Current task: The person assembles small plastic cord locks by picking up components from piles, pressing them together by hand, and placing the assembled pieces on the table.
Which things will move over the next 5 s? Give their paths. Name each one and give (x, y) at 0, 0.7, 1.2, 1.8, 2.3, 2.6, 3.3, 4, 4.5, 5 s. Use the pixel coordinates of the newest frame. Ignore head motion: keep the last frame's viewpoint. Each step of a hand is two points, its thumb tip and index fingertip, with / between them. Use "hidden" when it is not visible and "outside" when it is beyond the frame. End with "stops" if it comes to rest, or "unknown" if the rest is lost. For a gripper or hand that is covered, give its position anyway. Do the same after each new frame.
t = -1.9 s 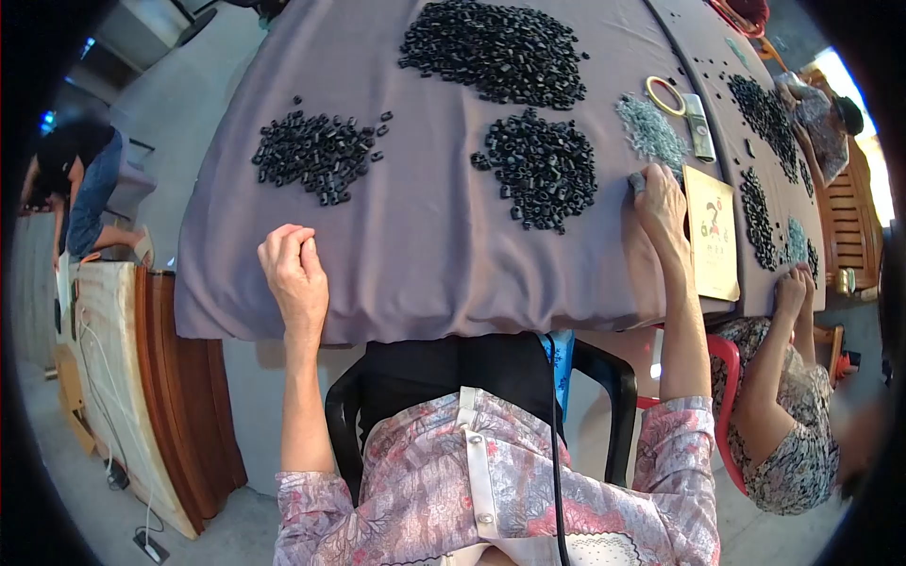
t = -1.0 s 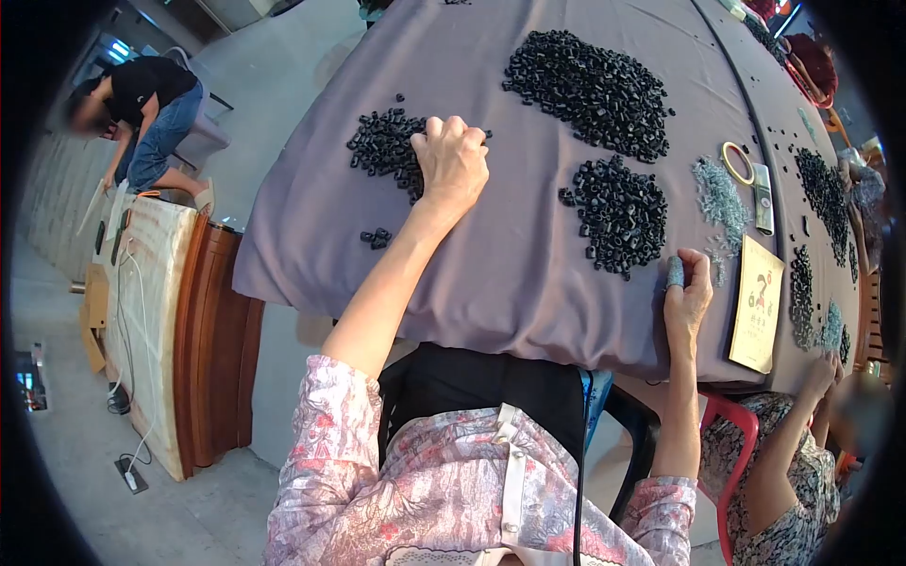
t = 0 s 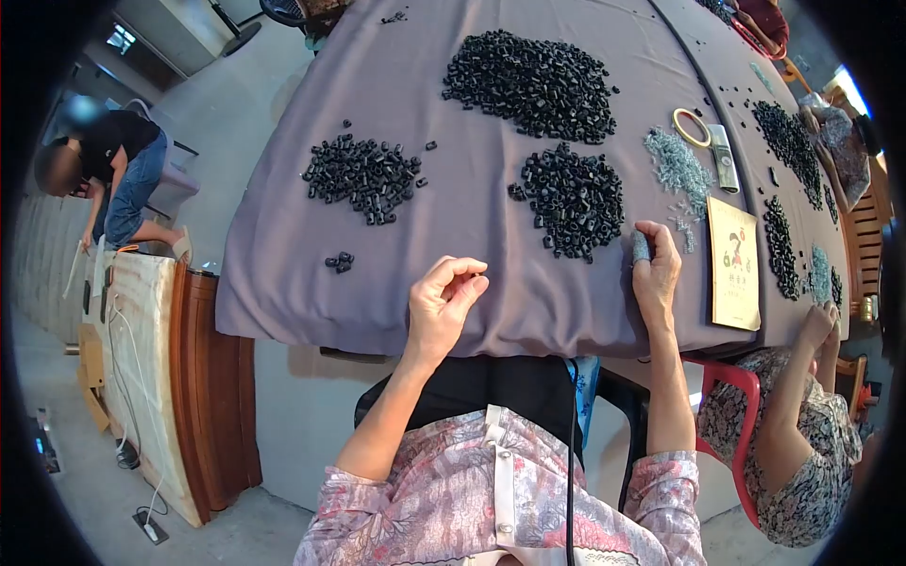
black cord lock housing: (477, 275) (481, 289) (477, 291) (481, 282) (475, 279) (479, 270) (494, 277) stops
left hand: (486, 279)/(485, 268) (485, 296)/(481, 287) (479, 291)/(478, 285) (488, 288)/(480, 282) (481, 285)/(475, 277) (485, 278)/(479, 268) (485, 280)/(495, 271) (483, 279)/(491, 275) stops
right hand: (646, 250)/(643, 226) (510, 305)/(492, 283) (489, 305)/(489, 291) (522, 197)/(517, 189) (527, 217)/(523, 202) (525, 259)/(522, 252) (502, 273)/(505, 275) (498, 275)/(504, 280) (495, 286)/(501, 292) (498, 285)/(504, 290)

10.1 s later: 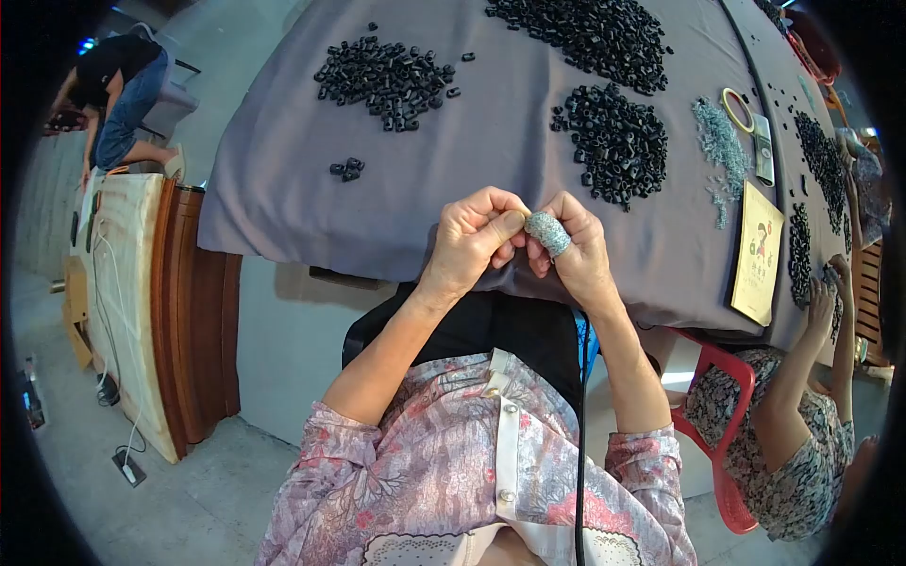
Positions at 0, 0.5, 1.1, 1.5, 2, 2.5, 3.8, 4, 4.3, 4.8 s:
left hand: (519, 212)/(524, 216) (521, 209)/(527, 210) (524, 215)/(529, 204) (535, 233)/(538, 223) (529, 221)/(532, 206) (531, 222)/(534, 209) (524, 214)/(530, 208) stops
right hand: (532, 218)/(539, 229) (535, 216)/(539, 224) (537, 227)/(541, 216) (541, 230)/(549, 222) (549, 232)/(548, 218) (550, 229)/(547, 216) (542, 223)/(544, 217) stops

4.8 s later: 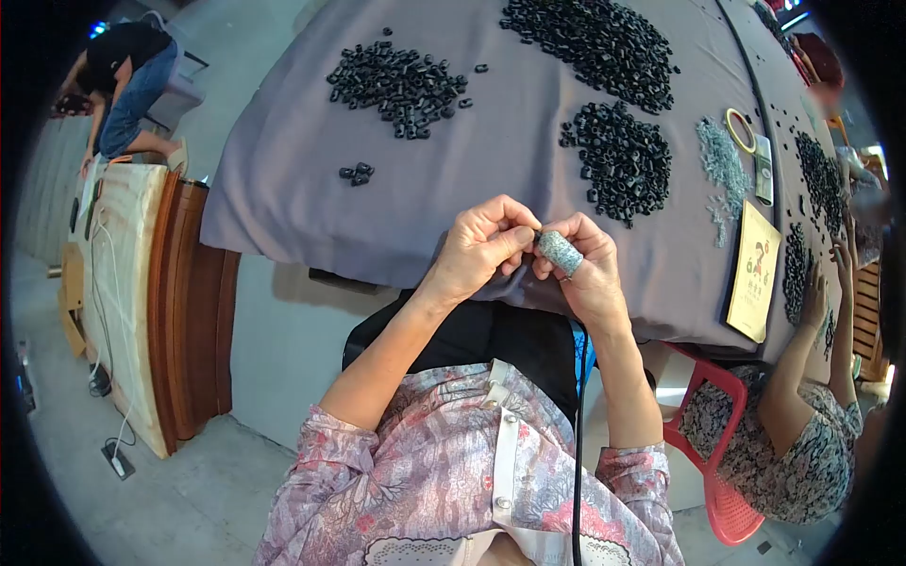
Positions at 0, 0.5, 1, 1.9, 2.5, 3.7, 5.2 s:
black cord lock housing: (537, 235) (531, 238) (535, 241) (543, 247) (352, 174) hidden hidden
left hand: (530, 230)/(534, 228) (526, 232)/(530, 233) (530, 231)/(526, 210) (539, 235)/(538, 226) (344, 180)/(345, 180) (372, 158)/(356, 163) (250, 282)/(239, 275)
right hand: (544, 239)/(546, 239) (532, 244)/(542, 241) (529, 248)/(530, 230) (559, 272)/(567, 246) (719, 219)/(714, 202) (685, 238)/(684, 222) (691, 235)/(692, 220)

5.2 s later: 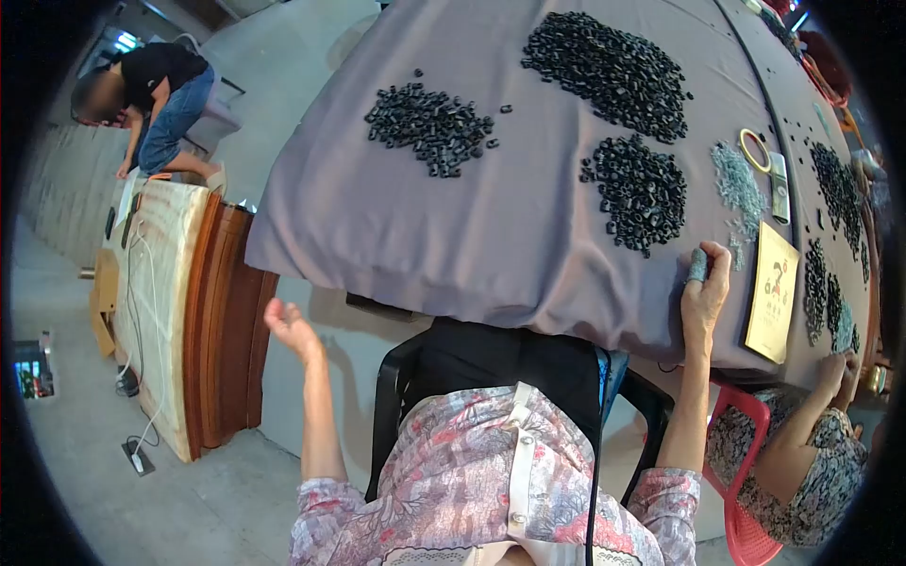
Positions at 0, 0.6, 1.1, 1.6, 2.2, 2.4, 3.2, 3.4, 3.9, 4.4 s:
black cord lock housing: (505, 109) (505, 109) (523, 155) (544, 222) (549, 245) (549, 251) (544, 238) (545, 238) (543, 236) (542, 229)
left hand: (291, 303)/(281, 296) (508, 148)/(512, 143) (508, 117)/(509, 113) (546, 229)/(548, 206) (547, 254)/(549, 239) (549, 256)/(551, 240) (543, 245)/(540, 235) (545, 246)/(542, 236) (545, 245)/(541, 234) (543, 235)/(541, 226)
right hand: (705, 260)/(706, 245) (701, 265)/(698, 244) (698, 260)/(698, 242) (689, 261)/(690, 250) (570, 254)/(568, 239) (570, 258)/(566, 243) (582, 229)/(576, 205) (615, 165)/(595, 152) (592, 158)/(578, 154) (592, 199)/(581, 184)

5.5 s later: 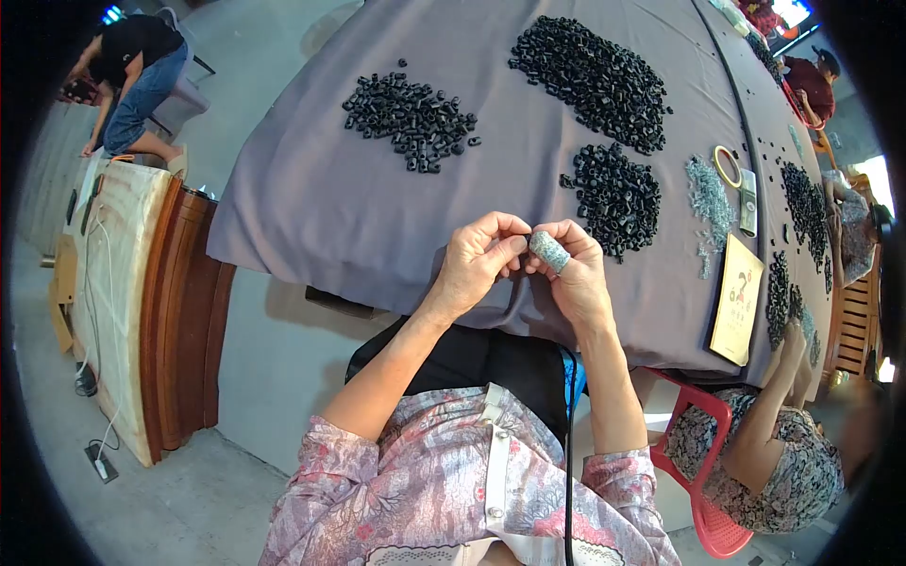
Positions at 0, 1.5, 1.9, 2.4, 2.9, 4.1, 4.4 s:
black cord lock housing: (527, 238) hidden (530, 257) (528, 254) hidden (355, 196) (355, 196)
black cord lock housing: (474, 141) (474, 141) (474, 141) (474, 141) (474, 141) (524, 183) (539, 196)
left hand: (521, 238)/(527, 236) (526, 239)/(529, 236) (525, 241)/(526, 237) (524, 239)/(526, 237) (390, 195)/(387, 191) (478, 147)/(478, 141) (536, 204)/(534, 198)
right hand: (538, 237)/(536, 234) (526, 265)/(527, 245) (567, 278)/(574, 245) (705, 238)/(702, 229) (691, 253)/(692, 239) (675, 265)/(679, 251) (674, 263)/(680, 248)

